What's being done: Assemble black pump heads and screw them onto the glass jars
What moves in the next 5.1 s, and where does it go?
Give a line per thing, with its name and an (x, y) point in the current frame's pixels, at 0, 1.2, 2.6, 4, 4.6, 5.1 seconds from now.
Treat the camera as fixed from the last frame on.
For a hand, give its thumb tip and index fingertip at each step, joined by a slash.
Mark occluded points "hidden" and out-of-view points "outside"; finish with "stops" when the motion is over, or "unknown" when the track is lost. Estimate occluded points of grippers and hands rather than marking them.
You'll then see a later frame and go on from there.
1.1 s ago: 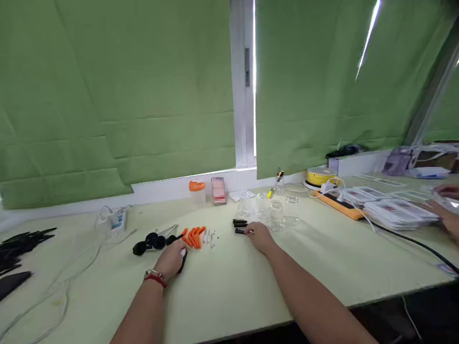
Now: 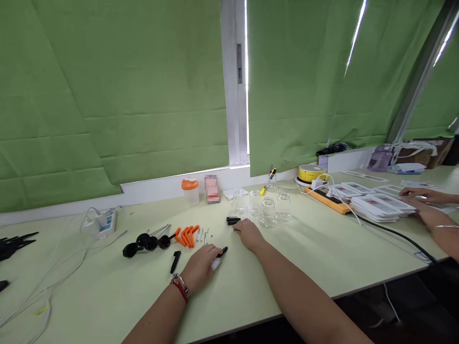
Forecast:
right hand: (238, 232)/(233, 233) (233, 243)/(227, 239) (240, 238)/(236, 233) (220, 247)/(218, 250) (220, 247)/(217, 249) (224, 242)/(221, 244)

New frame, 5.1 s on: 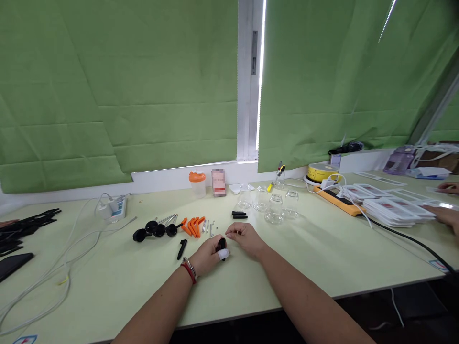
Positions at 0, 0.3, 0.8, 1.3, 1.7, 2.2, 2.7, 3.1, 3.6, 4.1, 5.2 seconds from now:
black pump head: (222, 246) (221, 246) (222, 246) (222, 245) (222, 246) (221, 246) (220, 244) (218, 257) (207, 251) (197, 246) hidden
black pump head: (240, 217) (240, 217) (240, 217) (240, 217) (240, 217) (240, 217) (240, 217) (240, 217) (238, 217) (235, 221) (227, 244)
left hand: (229, 252)/(224, 252) (230, 253)/(224, 252) (229, 252)/(225, 251) (229, 253)/(225, 252) (228, 254)/(225, 252) (229, 254)/(226, 251) (229, 251)/(228, 241) (223, 245)/(223, 249) (206, 241)/(208, 247) (192, 241)/(195, 246) (199, 237)/(202, 238)
right hand: (229, 233)/(226, 235) (243, 235)/(238, 231) (225, 232)/(223, 226) (225, 233)/(223, 228) (224, 236)/(222, 230) (225, 238)/(221, 234) (225, 243)/(222, 243) (226, 245)/(221, 250) (243, 225)/(238, 217) (242, 226)/(235, 222) (237, 230)/(232, 227)

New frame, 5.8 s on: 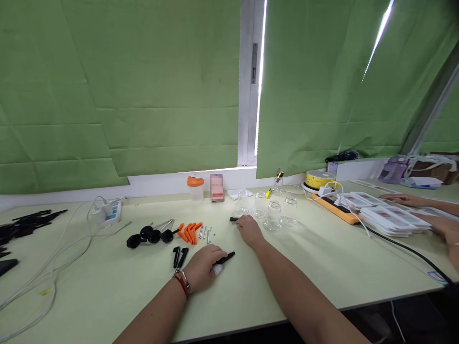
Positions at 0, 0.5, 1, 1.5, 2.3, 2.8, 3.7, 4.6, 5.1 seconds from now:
black pump head: (225, 258) (223, 256) (215, 259) (218, 257) (221, 254) stops
left hand: (218, 267)/(230, 260) (212, 256)/(222, 255) (221, 253)/(219, 253) (224, 264)/(222, 260) (228, 263)/(224, 264) (228, 260)/(223, 263) stops
right hand: (240, 225)/(234, 225) (238, 227)/(234, 230) (233, 245)/(226, 245) (230, 242)/(224, 240) (232, 244)/(229, 241) (232, 242)/(229, 237) (229, 247)/(227, 246) (223, 245)/(221, 245) (223, 245)/(222, 246)

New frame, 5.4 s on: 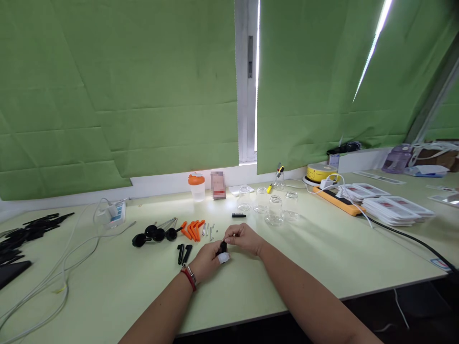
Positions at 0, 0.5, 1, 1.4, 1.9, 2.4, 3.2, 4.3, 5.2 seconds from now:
black pump head: (223, 248) (223, 248) (223, 248) (223, 248) (223, 248) (223, 248) (223, 248) (216, 245) (203, 247)
left hand: (228, 256)/(222, 257) (228, 256)/(223, 257) (228, 256)/(223, 257) (228, 255)/(224, 257) (228, 256)/(223, 258) (228, 256)/(223, 258) (227, 257)/(223, 258) (221, 247)/(222, 240) (194, 246)/(201, 251)
right hand: (225, 241)/(225, 242) (225, 241)/(225, 242) (225, 241)/(224, 242) (225, 241)/(225, 242) (232, 234)/(231, 232) (231, 230)/(224, 228) (225, 235)/(226, 229) (226, 241)/(221, 238) (245, 221)/(238, 219)

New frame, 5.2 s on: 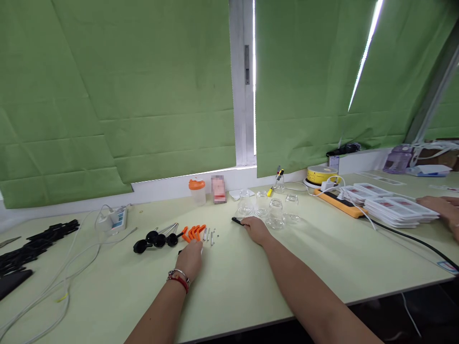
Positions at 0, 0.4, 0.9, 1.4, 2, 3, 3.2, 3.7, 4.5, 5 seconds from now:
black pump head: (204, 252) (199, 253) (196, 252) (194, 257) stops
black pump head: (239, 222) (238, 224) (236, 228) (232, 251) (228, 251) (220, 255) (221, 255) (222, 253) stops
left hand: (196, 252)/(202, 256) (195, 248)/(199, 256) (195, 245)/(198, 252) (223, 261)/(232, 247) (216, 261)/(230, 254) (231, 259)/(226, 257) stops
right hand: (246, 225)/(239, 223) (243, 227)/(239, 226) (245, 229)/(239, 230) (243, 250)/(240, 248) (240, 233)/(234, 237) (242, 239)/(238, 237) (242, 240)/(240, 238) (242, 238)/(241, 236) (242, 236)/(241, 232) (240, 233)/(240, 228)

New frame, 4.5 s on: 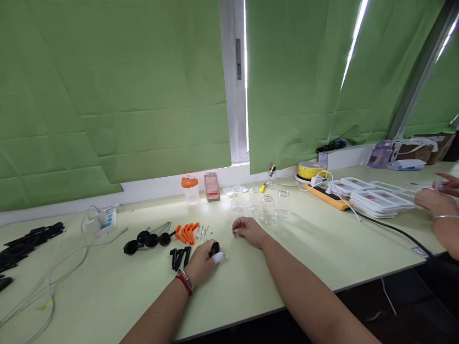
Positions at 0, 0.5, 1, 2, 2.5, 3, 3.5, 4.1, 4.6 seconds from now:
right hand: (235, 232)/(234, 228) (233, 230)/(233, 225) (221, 233)/(224, 228) (218, 245)/(216, 243) (221, 230)/(221, 228) (242, 236)/(240, 237) (236, 239)/(235, 240) (220, 240)/(219, 241) (219, 242)/(218, 243)

